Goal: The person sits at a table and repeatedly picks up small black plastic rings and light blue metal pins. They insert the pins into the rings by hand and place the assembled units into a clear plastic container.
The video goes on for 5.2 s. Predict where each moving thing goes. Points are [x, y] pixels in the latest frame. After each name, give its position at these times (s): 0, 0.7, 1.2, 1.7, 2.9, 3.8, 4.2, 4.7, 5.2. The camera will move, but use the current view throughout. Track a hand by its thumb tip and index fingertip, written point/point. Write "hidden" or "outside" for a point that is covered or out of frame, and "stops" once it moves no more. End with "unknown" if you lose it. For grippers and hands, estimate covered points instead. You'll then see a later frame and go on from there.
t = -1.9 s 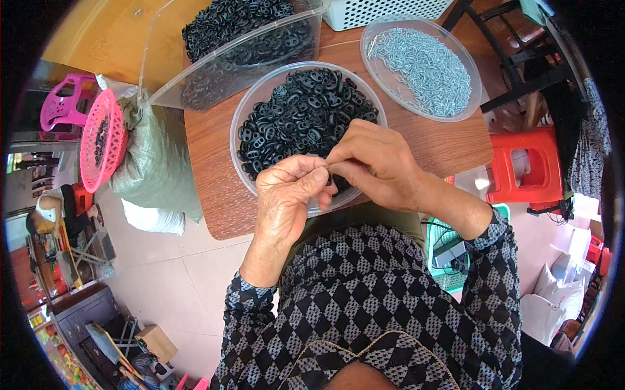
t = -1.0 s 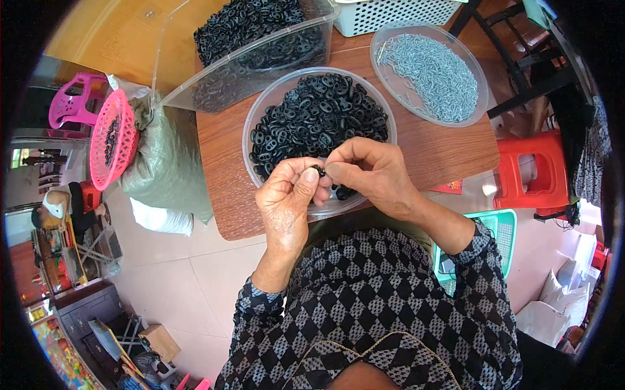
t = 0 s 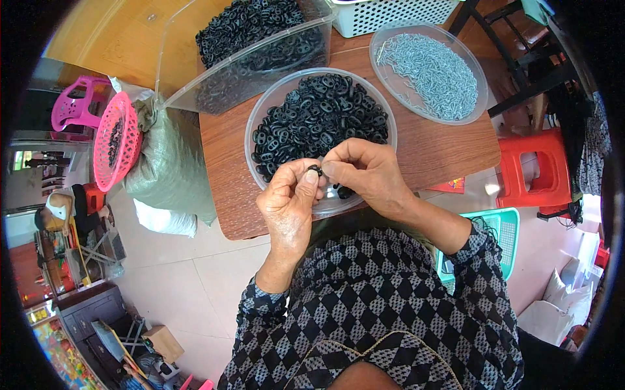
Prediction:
small black plastic ring: [314, 170] [310, 166] [307, 165] [306, 161] [278, 164] [284, 161] [291, 153] [294, 150] [305, 155]
light blue metal pin: [321, 166] [315, 165] [313, 161] [311, 158] [284, 160] [291, 158] [298, 150] [299, 145] [309, 151]
black oval two-hole plastic piece: hidden hidden hidden hidden hidden hidden [309, 161] [307, 151] [322, 143]
left hand: [315, 171]/[319, 165] [311, 167]/[315, 159] [309, 165]/[313, 156] [305, 162]/[308, 153] [276, 163]/[277, 155] [284, 161]/[285, 152] [290, 153]/[291, 146] [296, 153]/[293, 144] [300, 158]/[299, 148]
right hand: [330, 167]/[328, 170] [324, 164]/[329, 169] [318, 164]/[327, 166] [322, 156]/[323, 158] [324, 183]/[323, 177] [322, 169]/[324, 161] [324, 163]/[323, 151] [317, 158]/[314, 148] [328, 140]/[319, 134]

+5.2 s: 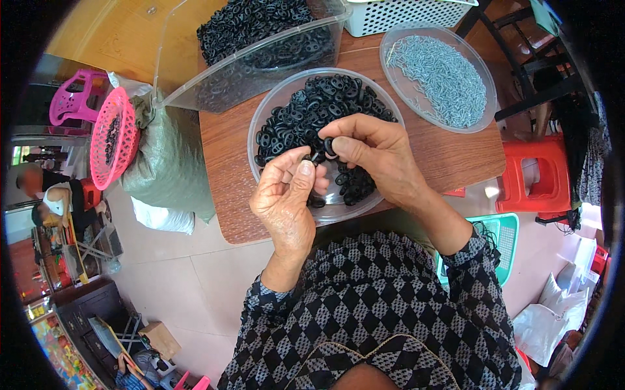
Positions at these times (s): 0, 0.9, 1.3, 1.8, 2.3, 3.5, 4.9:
small black plastic ring: [311, 159] [316, 161] [315, 161] [316, 161] [320, 161] [323, 163] [324, 173]
black oval two-hole plastic piece: [330, 147] [325, 152] [322, 153] [319, 158] [321, 159] [323, 161] [324, 172]
left hand: [306, 162]/[305, 151] [316, 166]/[307, 150] [316, 167]/[307, 152] [318, 166]/[309, 145] [319, 167]/[314, 147] [317, 170]/[313, 147] [317, 183]/[316, 161]
right hand: [336, 144]/[327, 137] [333, 143]/[326, 142] [331, 150]/[327, 145] [329, 158]/[322, 150] [334, 172]/[329, 154] [333, 175]/[332, 155] [330, 186]/[333, 165]

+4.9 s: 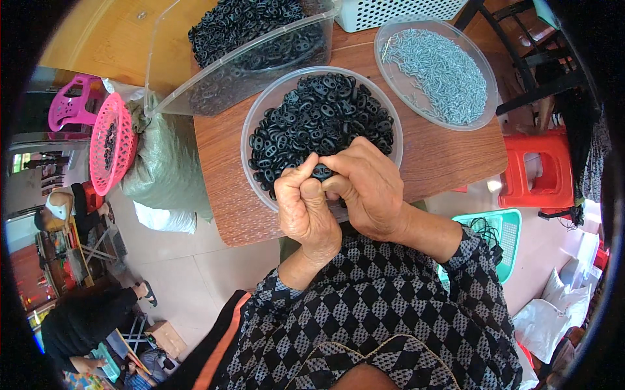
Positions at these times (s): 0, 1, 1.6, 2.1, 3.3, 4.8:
small black plastic ring: hidden hidden hidden hidden [335, 179] [325, 162]
left hand: [314, 183]/[314, 161] [322, 175]/[321, 164] [331, 190]/[334, 179] [329, 187]/[335, 174] [334, 180]/[331, 176] [322, 162]/[322, 159]
right hand: [328, 185]/[330, 164] outside [425, 73]/[422, 64] [427, 96]/[425, 88] [392, 74]/[394, 74] [344, 166]/[347, 166]

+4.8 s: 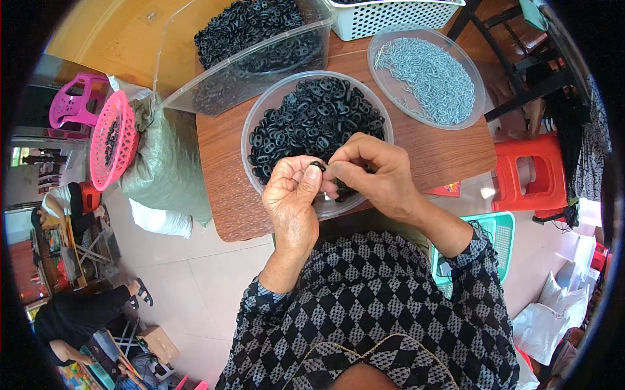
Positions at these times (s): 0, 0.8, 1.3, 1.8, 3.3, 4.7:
small black plastic ring: [318, 166] [320, 170] [318, 173] [307, 170] [286, 166] [313, 168]
light blue metal pin: [326, 167] [326, 166] [324, 171] [312, 168] [292, 164] [317, 163]
left hand: [316, 166]/[316, 163] [317, 171]/[320, 166] [318, 174]/[320, 171] [306, 170]/[309, 168] [284, 166]/[284, 154] [310, 170]/[308, 153]
right hand: [336, 169]/[339, 169] [336, 172]/[334, 169] [332, 175]/[336, 177] [319, 173]/[324, 173] [332, 182]/[326, 176] [330, 150]/[322, 145]

